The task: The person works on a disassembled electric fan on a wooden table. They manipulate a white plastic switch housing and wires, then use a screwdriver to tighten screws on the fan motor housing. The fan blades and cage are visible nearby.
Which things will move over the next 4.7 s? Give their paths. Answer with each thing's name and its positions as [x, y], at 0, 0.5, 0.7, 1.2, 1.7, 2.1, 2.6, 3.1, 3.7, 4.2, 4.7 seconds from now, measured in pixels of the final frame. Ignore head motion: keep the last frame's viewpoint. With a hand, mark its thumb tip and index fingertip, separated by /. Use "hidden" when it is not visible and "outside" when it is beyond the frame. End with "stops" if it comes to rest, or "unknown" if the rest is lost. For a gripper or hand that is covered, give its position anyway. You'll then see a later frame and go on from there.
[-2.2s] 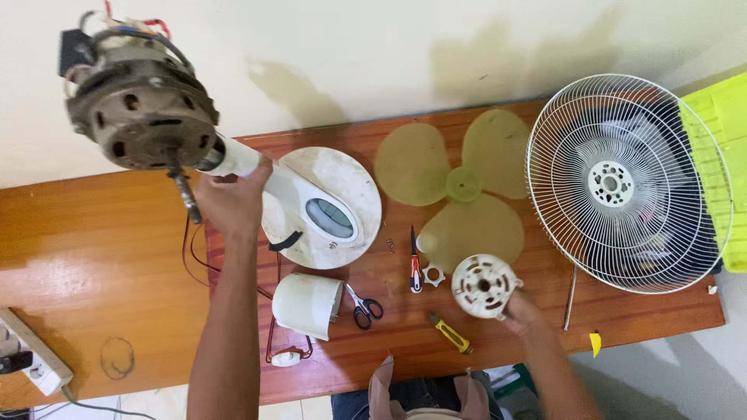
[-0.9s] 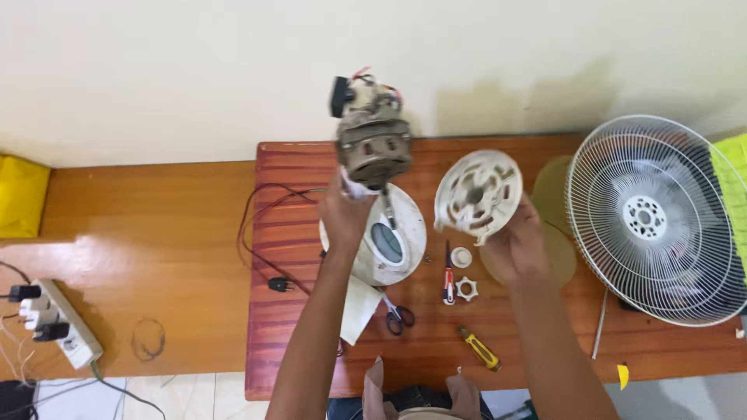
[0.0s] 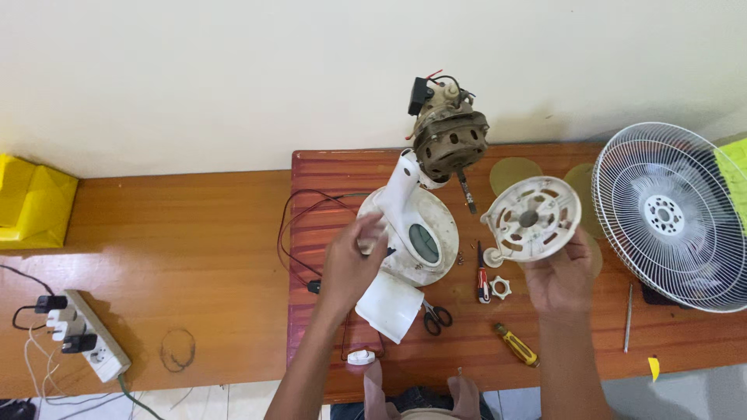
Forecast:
white dome motor cover: [390, 306] [395, 295] [364, 272] [344, 85] [407, 60] [426, 82] [445, 115] [438, 116] [446, 119] stops
round white slotted motor plate: [532, 218] [511, 225] [510, 231] [493, 254] [483, 263] [477, 266] [491, 250] [508, 220] [495, 202] [483, 217] [469, 186]
left hand: [388, 242]/[376, 215] [413, 327]/[364, 268] [377, 295]/[322, 240] [363, 120]/[284, 68] [414, 134]/[347, 37] [421, 151]/[372, 48] [440, 189]/[396, 68] [434, 181]/[379, 74] [438, 189]/[386, 78] stops
right hand: [547, 233]/[552, 213] [533, 237]/[527, 214] [539, 235]/[513, 210] [528, 260]/[508, 241] [514, 267]/[499, 248] [505, 271]/[492, 250] [513, 263]/[511, 241] [509, 247]/[529, 213] [502, 223]/[517, 201] [476, 239]/[497, 222] [460, 209]/[484, 192]

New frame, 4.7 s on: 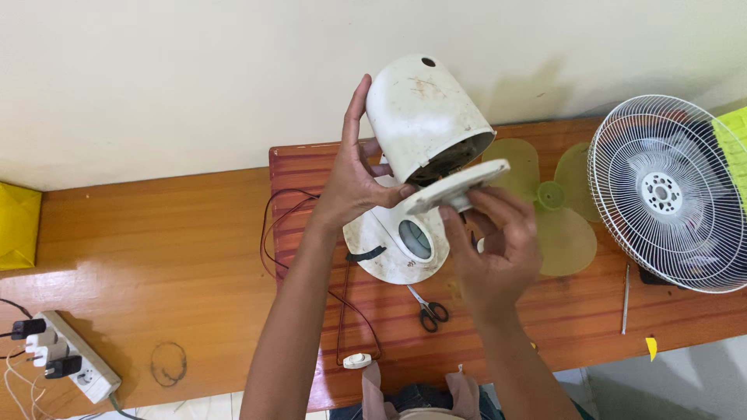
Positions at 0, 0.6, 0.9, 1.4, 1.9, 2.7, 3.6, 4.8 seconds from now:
round white slotted motor plate: [455, 188] [452, 163] [450, 163] [454, 159] [461, 158] stops
left hand: [419, 189]/[361, 78] [409, 181]/[359, 82] [400, 128]/[365, 75] [433, 192]/[368, 73] [441, 186]/[368, 74] [440, 189]/[372, 83] [442, 179]/[392, 95] [429, 206]/[404, 97]
right hand: [447, 212]/[471, 194] [445, 187]/[469, 170] [445, 184]/[468, 168] [448, 180]/[467, 162] [508, 137]/[494, 110] [501, 151]/[488, 126] [498, 140]/[484, 116] [466, 176]/[475, 102]

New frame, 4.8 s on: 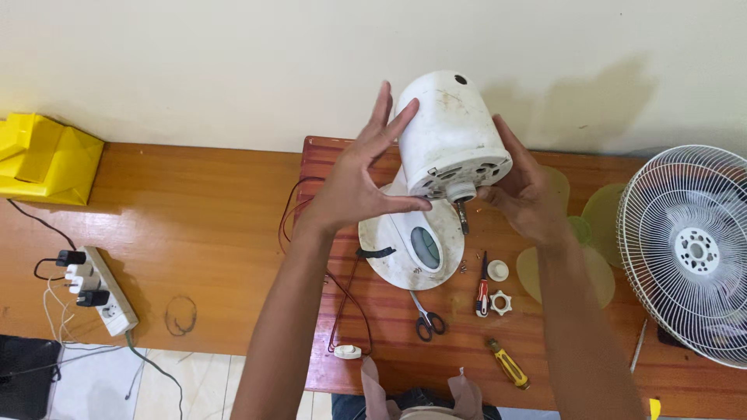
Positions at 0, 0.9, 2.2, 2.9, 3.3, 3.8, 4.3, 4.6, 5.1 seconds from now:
white dome motor cover: [449, 123] [448, 120] [445, 108] stops
red and white screwdriver: [482, 288] [482, 288] [482, 288] [482, 288] [482, 288] [482, 288] [482, 288] [480, 265] [471, 290]
small metal screw: hidden hidden hidden hidden [458, 260] [444, 263] [424, 284] [415, 269] [416, 231]
left hand: [429, 216]/[417, 102] [440, 197]/[418, 99] [385, 233]/[359, 204] [402, 280]/[392, 263] [422, 283]/[416, 268] [440, 266]/[442, 260] [419, 283]/[423, 281] [406, 278]/[413, 274] [404, 233]/[416, 223]
right hand: [475, 191]/[497, 118] [481, 171]/[491, 117] [478, 254]/[477, 248] [465, 269]/[463, 263] [464, 265]/[463, 261] [452, 274]/[450, 264] [432, 293]/[430, 284] [466, 292]/[481, 270] [479, 301]/[479, 282]

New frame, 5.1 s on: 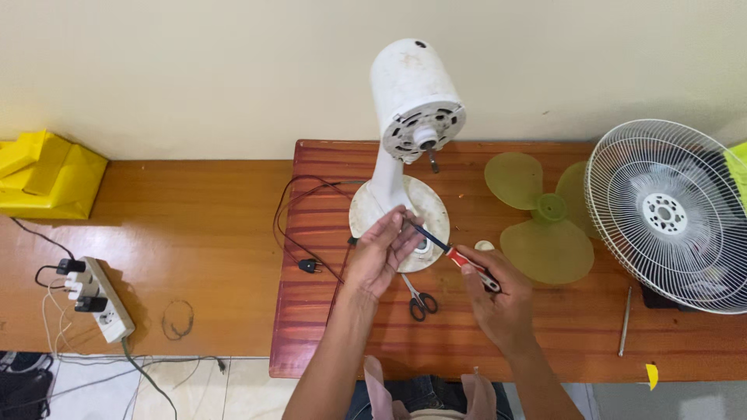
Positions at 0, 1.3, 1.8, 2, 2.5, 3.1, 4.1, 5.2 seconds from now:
red and white screwdriver: [456, 257] [461, 200] [456, 186] [453, 185] [447, 186] [440, 183] [453, 177] [449, 180]
small metal screw: [405, 216] [431, 138] [423, 127] stops
left hand: [394, 217]/[405, 209] [425, 133]/[427, 148] [419, 130]/[422, 141] [418, 128]/[419, 141] [422, 143]/[414, 163] [429, 152]/[441, 163] [435, 148]/[450, 164] [431, 146]/[445, 161]
right hand: [466, 270]/[464, 253] [453, 213]/[464, 189] [445, 198]/[457, 176] [442, 197]/[453, 177] [457, 181]/[449, 178] [447, 189]/[446, 175] [448, 196]/[468, 178] [438, 199]/[455, 178]

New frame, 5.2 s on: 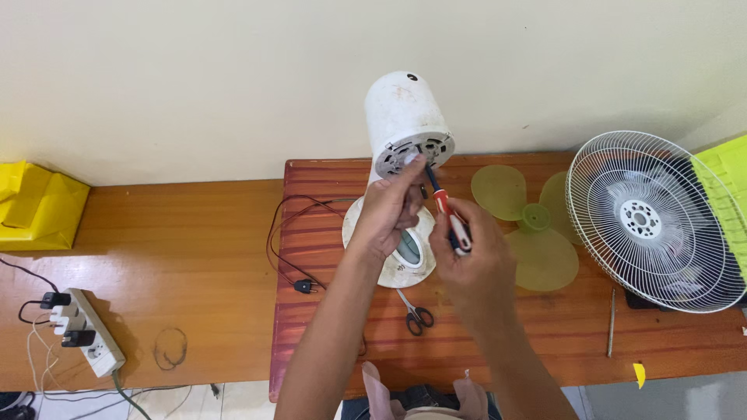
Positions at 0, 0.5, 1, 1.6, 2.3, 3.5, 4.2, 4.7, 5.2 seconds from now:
red and white screwdriver: [442, 202] [441, 204] [465, 244] [454, 256] [471, 223] [428, 228] [405, 217] [398, 224] [396, 219]
small metal screw: hidden hidden hidden hidden [432, 214] [405, 183] [393, 164] stops
left hand: [422, 165]/[435, 179] [432, 169]/[442, 176] [436, 239]/[439, 241] [425, 271]/[426, 270] [415, 214]/[424, 213] [397, 182]/[408, 188] [386, 165]/[400, 172] [394, 181]/[406, 195] [392, 180]/[401, 196]
right hand: [432, 217]/[447, 196] [434, 230]/[448, 203] [463, 253]/[468, 251] [444, 260]/[453, 264] [439, 225]/[439, 213] [426, 245]/[429, 229] [404, 220]/[404, 211] [408, 213]/[401, 211] [407, 219]/[396, 222]

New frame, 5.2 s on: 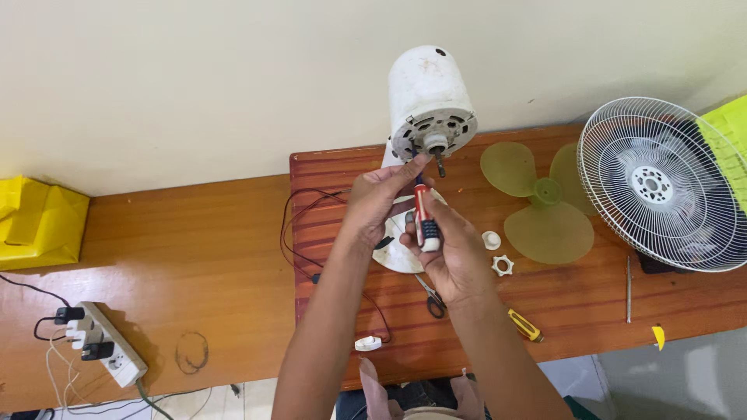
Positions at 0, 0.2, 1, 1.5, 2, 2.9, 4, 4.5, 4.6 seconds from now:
red and white screwdriver: [421, 198] [419, 199] [424, 194] [419, 195] [435, 244] [459, 238] [441, 245] [455, 244] [456, 242]
small metal screw: hidden hidden hidden hidden hidden hidden [404, 214] [415, 207] [419, 204]
left hand: [415, 159]/[423, 175] [414, 162]/[421, 174] [411, 156]/[423, 164] [414, 151]/[423, 161] [423, 216]/[430, 206] [444, 244]/[440, 238] [397, 216]/[407, 212] [405, 209]/[417, 205] [412, 205]/[423, 203]
right hand: [433, 197]/[422, 201] [435, 199]/[419, 204] [438, 194]/[419, 195] [435, 193]/[415, 195] [437, 249]/[426, 237] [457, 246]/[466, 249] [447, 259]/[444, 238] [460, 254]/[458, 234] [464, 252]/[458, 234]

